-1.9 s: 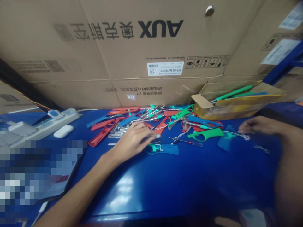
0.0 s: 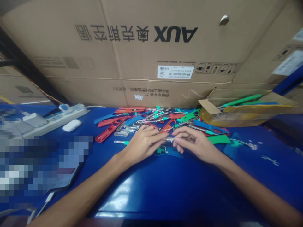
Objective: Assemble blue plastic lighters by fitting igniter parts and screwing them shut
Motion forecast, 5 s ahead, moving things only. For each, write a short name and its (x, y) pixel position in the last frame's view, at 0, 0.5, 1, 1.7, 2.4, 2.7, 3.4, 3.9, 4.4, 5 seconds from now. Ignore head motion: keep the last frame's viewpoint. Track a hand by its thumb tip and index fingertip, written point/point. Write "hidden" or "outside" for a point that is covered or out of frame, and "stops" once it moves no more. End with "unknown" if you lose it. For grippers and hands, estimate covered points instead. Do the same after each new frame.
clear lighter fuel tank: (167, 139) (168, 139) (168, 141) (168, 138) (169, 138) (169, 138) (168, 134) (172, 137) (174, 152) (174, 154)
small white plastic lever: (172, 139) (173, 140) (173, 142) (173, 138) (174, 138) (174, 139) (173, 134) (175, 129) (168, 151) (167, 153)
left hand: (164, 141)/(169, 136) (162, 140)/(168, 134) (157, 139)/(169, 133) (156, 136)/(168, 131) (156, 136)/(168, 131) (154, 137)/(169, 132) (163, 137)/(167, 129) (168, 143)/(167, 139) (154, 143)/(152, 145) (153, 147)/(153, 148)
right hand: (176, 140)/(173, 138) (175, 140)/(175, 141) (175, 141)/(175, 142) (174, 137)/(174, 138) (174, 137)/(174, 140) (175, 138)/(175, 142) (177, 135)/(174, 134) (175, 136)/(170, 136) (178, 157)/(172, 158) (174, 159)/(167, 157)

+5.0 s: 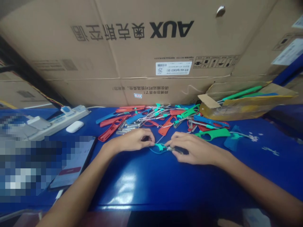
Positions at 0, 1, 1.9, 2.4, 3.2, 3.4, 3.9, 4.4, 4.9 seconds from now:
clear lighter fuel tank: (175, 149) (176, 139) (175, 139) (173, 139) stops
small white plastic lever: (169, 148) (168, 137) (167, 138) (166, 139) stops
left hand: (154, 144)/(154, 145) (161, 137)/(159, 140) (164, 139)/(164, 142) stops
right hand: (176, 153)/(169, 153) (173, 144)/(172, 140) (171, 142)/(171, 140) (170, 143)/(169, 140) (169, 143)/(169, 140) (169, 143)/(169, 141) (169, 141)/(168, 140) (169, 144)/(168, 140) (169, 144)/(167, 140)

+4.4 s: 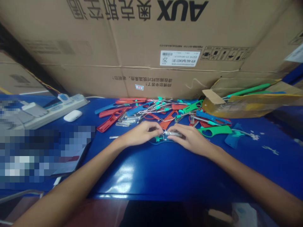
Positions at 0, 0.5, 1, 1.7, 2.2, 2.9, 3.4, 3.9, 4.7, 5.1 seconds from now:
left hand: (163, 132)/(163, 135) (163, 132)/(163, 135) (163, 133)/(163, 136) (163, 133)/(162, 136) (163, 132)/(163, 135) (163, 132)/(162, 136) (163, 132)/(164, 134) (163, 134)/(163, 134) (152, 134)/(153, 136) (152, 135)/(153, 137)

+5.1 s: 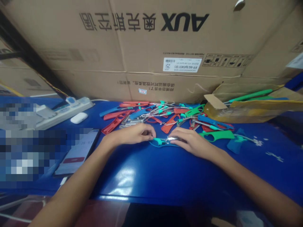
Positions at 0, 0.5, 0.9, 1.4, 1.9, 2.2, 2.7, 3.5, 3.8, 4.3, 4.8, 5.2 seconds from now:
clear lighter fuel tank: (174, 139) (173, 141) (174, 142) (174, 145) (173, 147) (172, 146) (173, 145) (176, 139) (177, 139) (177, 139) (177, 140) (177, 142)
small white plastic lever: (169, 139) (167, 142) (168, 143) (168, 145) (168, 146) (167, 145) (168, 143) (170, 139) (170, 139) (170, 139) (171, 139) (171, 141)
left hand: (154, 138)/(156, 140) (154, 142)/(155, 142) (153, 141)/(154, 142) (153, 140)/(155, 142) (153, 140)/(154, 141) (153, 140)/(154, 141) (154, 139)/(154, 140) (156, 137)/(156, 139) (157, 139)/(159, 138) (168, 152)/(169, 138) stops
right hand: (172, 142)/(168, 140) (173, 146)/(168, 142) (174, 145)/(168, 142) (173, 147)/(169, 144) (173, 149)/(169, 146) (173, 148)/(170, 145) (174, 145)/(169, 142) (176, 141)/(170, 139) (180, 139)/(170, 139) (179, 140)/(173, 139) (181, 139)/(174, 140) (180, 141)/(173, 142)

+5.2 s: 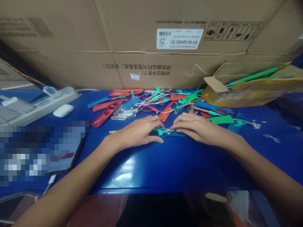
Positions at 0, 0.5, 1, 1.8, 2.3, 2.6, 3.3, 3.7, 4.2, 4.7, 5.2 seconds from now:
clear lighter fuel tank: (174, 131) (174, 129) (174, 129) (173, 128) (174, 127) (174, 129) (173, 129) (173, 125) (172, 122) (170, 124) (169, 125)
small white plastic lever: (168, 131) (168, 128) (167, 128) (167, 127) (168, 127) (168, 129) (168, 128) (167, 126) (166, 121) (165, 123) (164, 125)
left hand: (165, 142)/(164, 129) (164, 142)/(166, 128) (164, 142)/(166, 129) (164, 142)/(166, 128) (164, 142)/(166, 129) (164, 143)/(166, 129) (163, 143)/(166, 128) (166, 130)/(168, 124) (165, 123)/(169, 125) (164, 123)/(170, 123) (161, 140)/(163, 129)
right hand: (177, 130)/(170, 131) (179, 128)/(169, 129) (178, 128)/(167, 129) (179, 128)/(168, 129) (180, 127)/(171, 127) (180, 128)/(171, 129) (179, 128)/(170, 129) (176, 127)/(168, 127) (177, 125)/(166, 123) (175, 125)/(164, 124) (174, 128)/(166, 128)

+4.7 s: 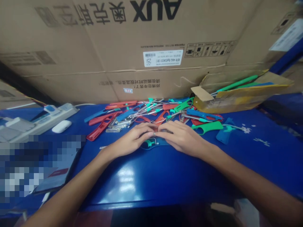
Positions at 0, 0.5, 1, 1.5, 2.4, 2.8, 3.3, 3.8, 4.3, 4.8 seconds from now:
clear lighter fuel tank: (160, 134) (160, 136) (160, 136) (161, 137) (162, 141) stops
small white plastic lever: (155, 135) (155, 136) (155, 135) (157, 137) (158, 140) (158, 141) hidden hidden hidden hidden
left hand: (154, 134)/(161, 134) (153, 151)/(155, 139) (154, 151)/(154, 139) (153, 151)/(153, 142) (153, 150)/(152, 141) (153, 150)/(152, 141) (153, 150)/(152, 140) (153, 150)/(152, 141) (153, 150)/(152, 141) (147, 140)/(146, 138)
right hand: (165, 136)/(155, 135) (164, 138)/(157, 138) (165, 138)/(157, 136) (165, 139)/(157, 137) (166, 143)/(161, 142) (166, 142)/(160, 140) (167, 140)/(154, 142) (168, 139)/(156, 141) (164, 142)/(156, 143) (164, 142)/(157, 140)

